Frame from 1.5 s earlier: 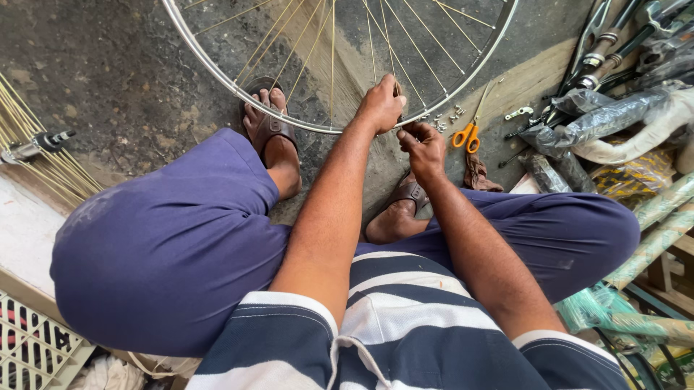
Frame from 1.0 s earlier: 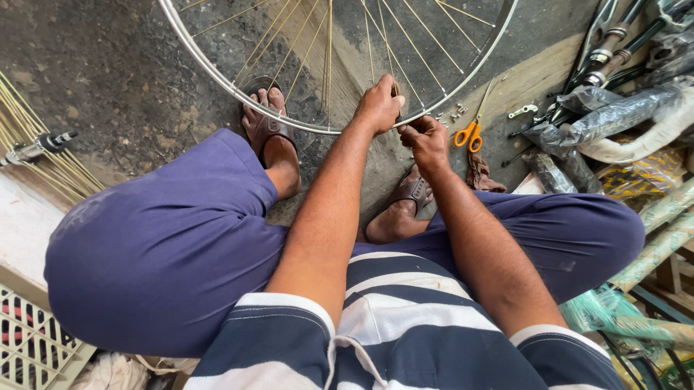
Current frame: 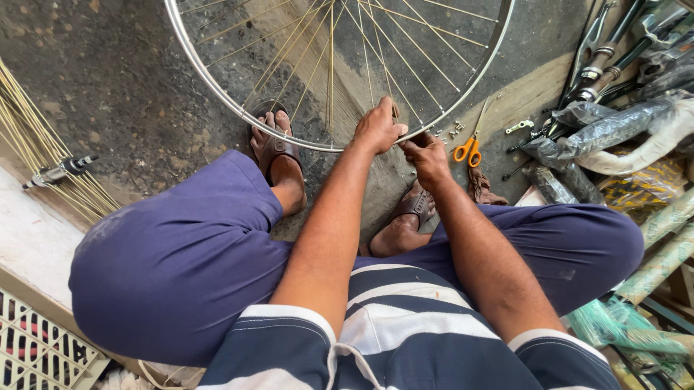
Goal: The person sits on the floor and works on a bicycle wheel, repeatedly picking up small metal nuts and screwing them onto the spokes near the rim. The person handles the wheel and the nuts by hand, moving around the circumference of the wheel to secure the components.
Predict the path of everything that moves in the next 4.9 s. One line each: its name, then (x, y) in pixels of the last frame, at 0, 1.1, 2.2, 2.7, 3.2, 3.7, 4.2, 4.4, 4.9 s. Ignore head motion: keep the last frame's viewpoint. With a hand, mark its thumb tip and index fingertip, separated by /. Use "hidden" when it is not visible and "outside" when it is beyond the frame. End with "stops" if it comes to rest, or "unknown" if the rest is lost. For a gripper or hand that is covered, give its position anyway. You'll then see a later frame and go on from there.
silver bicycle wheel with gold spokes: (338, 32) (343, 29) (340, 31) (340, 25) (353, 31) (284, 31) (240, 64) (250, 54) (261, 44)
left hand: (402, 129)/(393, 113) (407, 129)/(397, 111) (406, 128)/(396, 114) (406, 126)/(397, 111) (385, 140)/(354, 124) (337, 179)/(331, 175) (355, 175)/(350, 172) (356, 171)/(351, 172) (340, 138)/(324, 129)
right hand: (400, 141)/(404, 139) (402, 148)/(407, 140) (400, 149)/(405, 140) (425, 128)/(412, 133) (408, 115)/(409, 129) (392, 137)/(394, 147) (377, 142)/(379, 146) (379, 139)/(381, 143) (376, 145)/(379, 150)

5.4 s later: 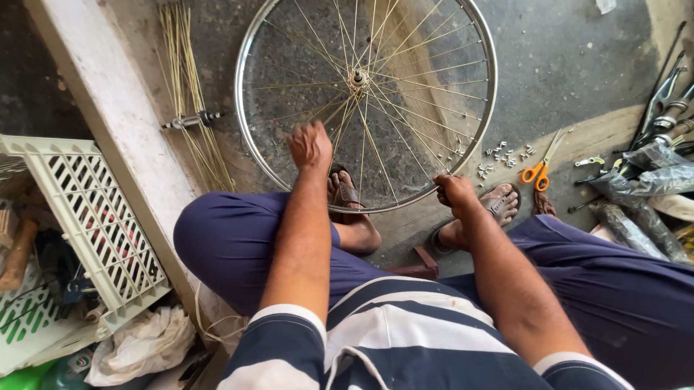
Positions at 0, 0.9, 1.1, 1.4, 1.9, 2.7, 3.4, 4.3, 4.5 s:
silver bicycle wheel with gold spokes: (362, 82) (352, 83) (352, 84) (354, 81) (356, 79) (350, 84) (339, 71) (340, 72) (348, 72)
left hand: (320, 124)/(318, 125) (371, 129)/(370, 127) (375, 136)/(373, 134) (353, 148)/(344, 144) (348, 154)/(340, 155) (411, 177)/(403, 173) (414, 160)/(403, 153) (412, 162)/(404, 156) (419, 165)/(411, 157)
right hand: (437, 176)/(442, 182) (432, 173)/(435, 180) (431, 173)/(434, 182) (433, 169)/(436, 175) (432, 170)/(436, 178) (431, 164)/(433, 174) (434, 167)/(436, 164) (450, 153)/(449, 150) (446, 177)/(447, 174)

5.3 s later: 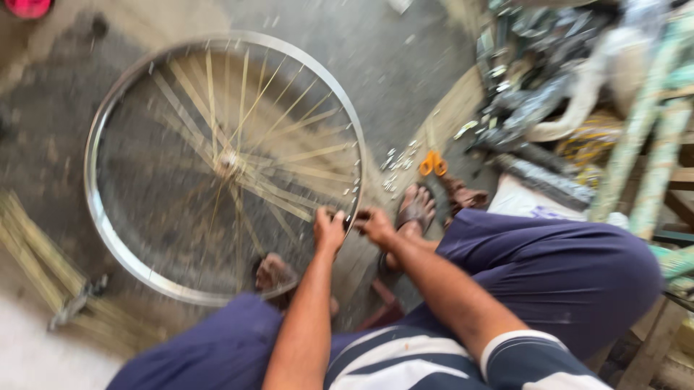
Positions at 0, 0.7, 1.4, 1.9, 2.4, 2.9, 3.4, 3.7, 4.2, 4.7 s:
silver bicycle wheel with gold spokes: (226, 167) (230, 168) (240, 167) (239, 168) (237, 165) (232, 165) (234, 165) (238, 166) (239, 167) (245, 174)
left hand: (341, 212)/(333, 209) (348, 216)/(335, 207) (342, 205)/(340, 202) (353, 223)/(351, 222) (352, 219)/(351, 215) (349, 219)/(349, 216) (353, 219)/(350, 214) (356, 215)/(351, 215) (318, 225)/(314, 229) (347, 212)/(340, 213)
right hand: (352, 222)/(351, 218) (353, 224)/(350, 217) (361, 225)/(360, 220) (365, 226)/(359, 220) (365, 239)/(361, 234) (357, 239)/(359, 236) (359, 236)/(357, 233) (361, 235)/(358, 233) (359, 229)/(358, 229) (369, 217)/(366, 213)

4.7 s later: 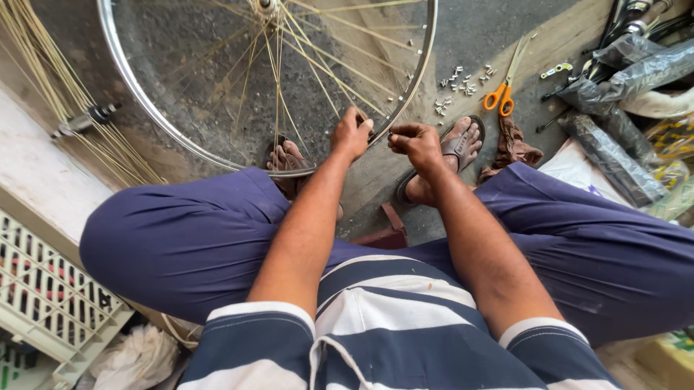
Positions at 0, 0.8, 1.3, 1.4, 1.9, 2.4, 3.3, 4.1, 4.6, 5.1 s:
silver bicycle wheel with gold spokes: (268, 32) (270, 40) (269, 30) (270, 27) (268, 27) (268, 30) (274, 6) (273, 7) (276, 3) outside
left hand: (371, 121)/(361, 119) (375, 119)/(367, 116) (379, 126)/(367, 116) (381, 126)/(367, 116) (378, 127)/(364, 117) (374, 130)/(363, 116) (393, 110)/(376, 102) (400, 109)/(386, 102) (399, 109)/(382, 105) (302, 28)/(276, 29)
right hand: (393, 135)/(391, 130) (383, 137)/(384, 136) (386, 137)/(386, 134) (384, 139)/(385, 134) (381, 141)/(383, 137) (382, 143)/(384, 139) (403, 110)/(398, 124) (413, 107)/(407, 114) stops

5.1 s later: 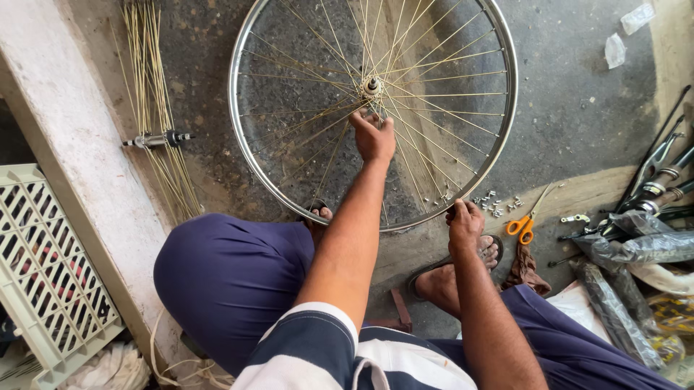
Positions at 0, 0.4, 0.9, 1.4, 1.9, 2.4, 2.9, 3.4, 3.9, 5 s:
silver bicycle wheel with gold spokes: (372, 89) (371, 94) (375, 85) (369, 98) stops
left hand: (388, 115)/(366, 110) (372, 164)/(368, 163) (411, 203)/(402, 198) (434, 193)/(427, 189) (435, 194)/(429, 192) (434, 195)/(428, 193) (431, 202)/(424, 188) (434, 204)/(420, 189) (432, 204)/(421, 187) (440, 200)/(428, 185)
right hand: (459, 199)/(453, 205) (459, 199)/(453, 203) (455, 209)/(454, 198) (442, 217)/(441, 214) (439, 211)/(439, 207) (436, 210)/(438, 209) (433, 213)/(435, 211) (437, 220)/(433, 216) (437, 214)/(438, 212) (442, 210)/(444, 206)

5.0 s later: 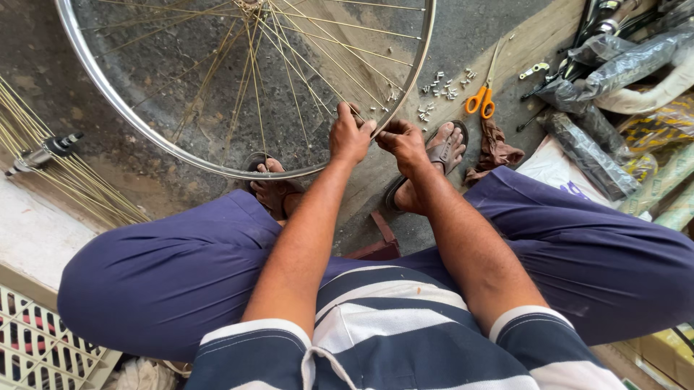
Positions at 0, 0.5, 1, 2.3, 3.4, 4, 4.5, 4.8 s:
silver bicycle wheel with gold spokes: (249, 30) (257, 23) (263, 38) (254, 42) (257, 24) stops
left hand: (372, 122)/(355, 110) (364, 120)/(348, 109) (353, 131)/(347, 132) (365, 127)/(353, 112) stops
right hand: (380, 131)/(380, 126) (383, 131)/(383, 126) (386, 139)/(385, 133) (373, 136)/(384, 129) (368, 145)/(371, 131) stops

